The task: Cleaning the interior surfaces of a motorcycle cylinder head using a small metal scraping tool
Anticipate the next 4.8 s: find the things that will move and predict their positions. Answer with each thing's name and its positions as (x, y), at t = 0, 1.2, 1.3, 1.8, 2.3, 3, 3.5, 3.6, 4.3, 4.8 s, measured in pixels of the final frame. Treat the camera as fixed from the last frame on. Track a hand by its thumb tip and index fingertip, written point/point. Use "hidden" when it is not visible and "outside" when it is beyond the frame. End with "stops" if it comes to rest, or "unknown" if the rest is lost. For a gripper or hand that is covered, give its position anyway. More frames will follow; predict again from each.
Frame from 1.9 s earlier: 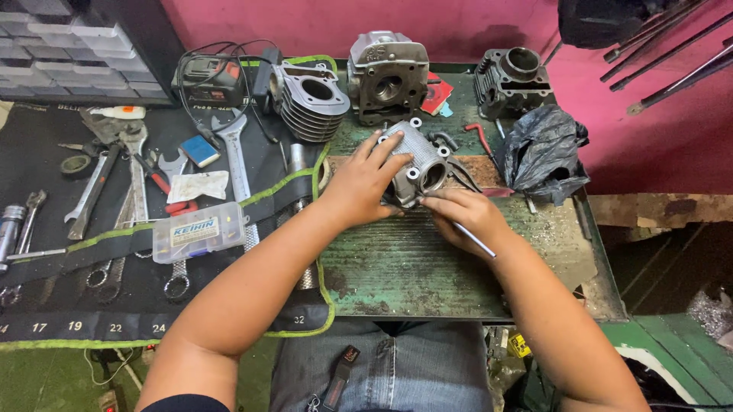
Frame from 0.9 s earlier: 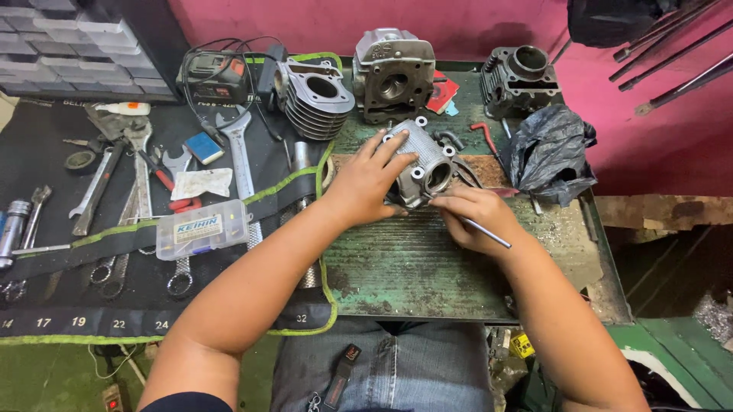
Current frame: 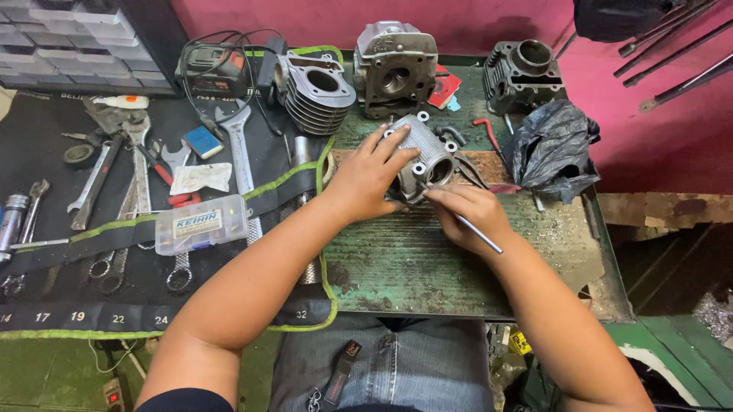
thin metal scraping tool: (464, 221) (458, 217) (457, 216) (455, 219) (458, 228) (463, 228) (464, 226) (454, 221) (444, 239) (454, 235)
left hand: (399, 211)/(414, 153) (399, 212)/(415, 153) (400, 212)/(415, 152) (401, 213)/(415, 153) (401, 212)/(414, 153) (398, 211)/(412, 154) (401, 212)/(415, 153) (401, 213)/(413, 153) (397, 205)/(410, 139) (397, 211)/(410, 138)
right hand: (435, 201)/(426, 197) (435, 201)/(426, 199) (430, 200)/(422, 194) (434, 204)/(428, 203) (432, 201)/(414, 195) (435, 206)/(417, 201) (434, 201)/(415, 194) (428, 197)/(415, 186) (421, 208)/(409, 207) (431, 209)/(420, 205)

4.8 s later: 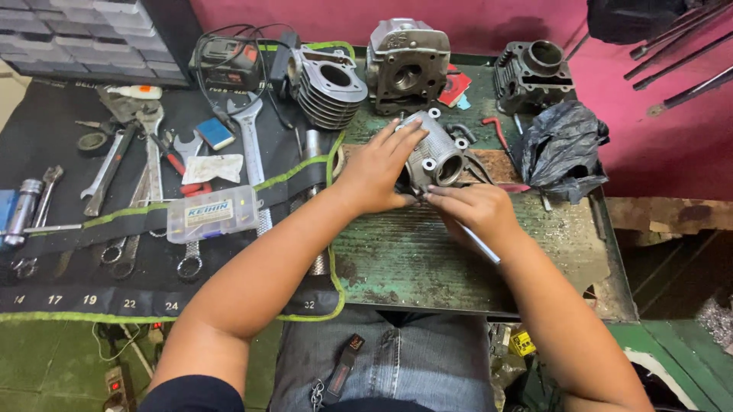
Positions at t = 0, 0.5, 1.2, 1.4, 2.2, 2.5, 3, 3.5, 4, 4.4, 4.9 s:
silver finned cylinder head: (429, 154) (430, 153) (427, 153) (427, 152) (426, 153) (425, 153) (428, 154) (429, 153) (426, 154) (424, 153) (425, 168)
thin metal scraping tool: (464, 229) (464, 227) (461, 221) (455, 224) (461, 227) (453, 236) (457, 239) (464, 234) (498, 203) stops
left hand: (406, 205)/(423, 133) (416, 203)/(414, 126) (418, 204)/(411, 129) (419, 207)/(409, 126) (418, 206)/(410, 126) (416, 204)/(408, 126) (402, 202)/(432, 147) (413, 201)/(423, 142) (404, 200)/(420, 143) (423, 181)/(410, 126) (401, 184)/(417, 128)
right hand: (442, 203)/(431, 199) (439, 200)/(428, 201) (437, 189)/(422, 182) (436, 192)/(424, 185) (433, 193)/(421, 189) (430, 206)/(421, 199) (431, 205)/(424, 203) (432, 209)/(421, 208) (473, 178)/(465, 166) (466, 175)/(461, 164) (465, 177)/(469, 170)

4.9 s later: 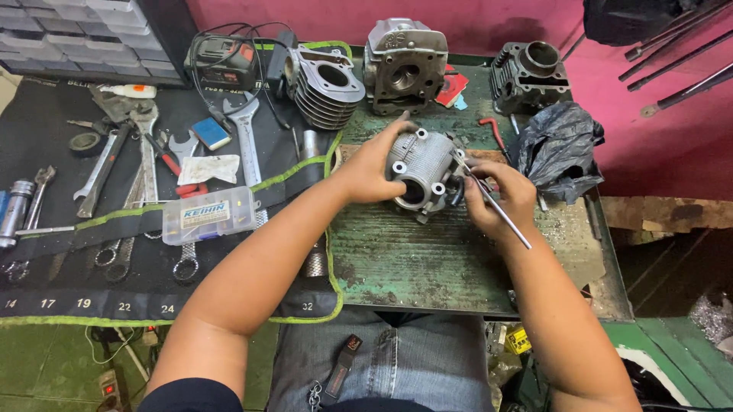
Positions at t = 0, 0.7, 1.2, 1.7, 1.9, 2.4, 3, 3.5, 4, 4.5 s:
thin metal scraping tool: (493, 203) (475, 201) (483, 203) (488, 208) (475, 209) (486, 202) (509, 188) (511, 183) (505, 190) (495, 190)
left hand: (400, 186)/(416, 129) (427, 209)/(416, 130) (425, 208)/(417, 130) (424, 208)/(419, 130) (422, 207)/(420, 129) (420, 210)/(422, 130) (420, 210)/(424, 131) (420, 209)/(423, 131) (420, 209)/(425, 129) (443, 210)/(417, 125)
right hand: (465, 178)/(468, 171) (444, 186)/(437, 181) (447, 190)/(439, 185) (450, 194)/(446, 196) (443, 192)/(437, 189) (448, 188)/(442, 189) (476, 172)/(472, 173) (475, 167)/(471, 171) (472, 171)/(467, 174) (457, 180)/(455, 179)

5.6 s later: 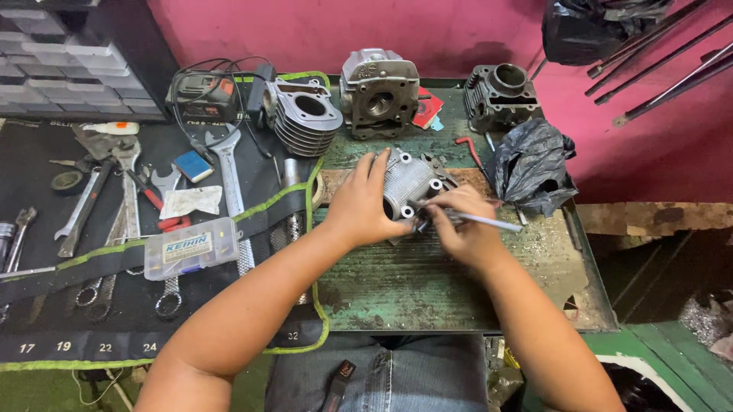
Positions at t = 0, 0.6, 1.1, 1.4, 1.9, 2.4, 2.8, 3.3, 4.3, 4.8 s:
thin metal scraping tool: (470, 216) (476, 206) (480, 210) (462, 229) (461, 229) (468, 195) (469, 190) (475, 192) (477, 207) (472, 207)
right hand: (429, 207)/(426, 206) (444, 195)/(442, 195) (447, 196)/(445, 196) (424, 218)/(422, 215) (421, 213)/(420, 212) (433, 184)/(430, 185) (436, 180)/(434, 181) (441, 180)/(437, 182) (438, 197)/(433, 199) (429, 198)/(426, 199)

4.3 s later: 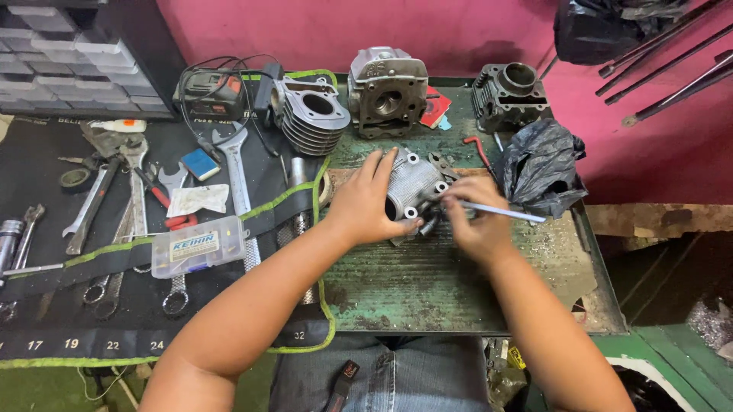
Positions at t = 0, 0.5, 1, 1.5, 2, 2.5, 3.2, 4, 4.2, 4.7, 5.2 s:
thin metal scraping tool: (487, 208) (482, 208) (489, 206) (497, 200) (492, 203) (492, 199) (499, 222) (482, 228) (502, 233) (506, 235) (482, 242)
left hand: (418, 226)/(396, 149) (417, 227)/(396, 147) (420, 225)/(397, 147) (419, 227)/(396, 148) (419, 227)/(397, 148) (401, 229)/(403, 150) (398, 228)/(405, 149) (420, 248)/(418, 159) (418, 254)/(419, 159) (415, 256)/(420, 165) (414, 253)/(422, 167)
right hand: (447, 198)/(443, 200) (439, 199)/(435, 200) (447, 196)/(441, 196) (456, 190)/(453, 194) (448, 194)/(448, 194) (456, 179)/(449, 177) (461, 196)/(455, 201) (452, 202)/(446, 197) (463, 212)/(457, 211) (463, 212)/(459, 213) (446, 229)/(447, 233)

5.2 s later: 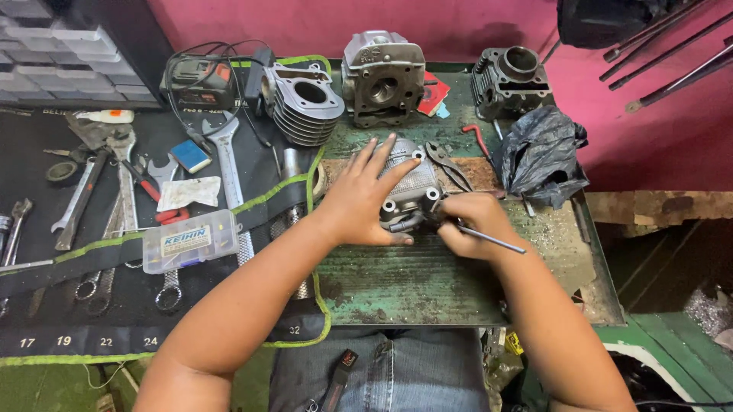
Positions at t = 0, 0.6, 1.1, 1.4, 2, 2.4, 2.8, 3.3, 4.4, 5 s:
thin metal scraping tool: (480, 236) (489, 218) (494, 210) (490, 213) (493, 209) (498, 205) stops
right hand: (442, 222)/(444, 226) (454, 214)/(451, 219) (459, 209)/(453, 211) (447, 212)/(445, 214) (455, 207)/(451, 211) (458, 203)/(454, 208) (458, 197)/(453, 199) stops

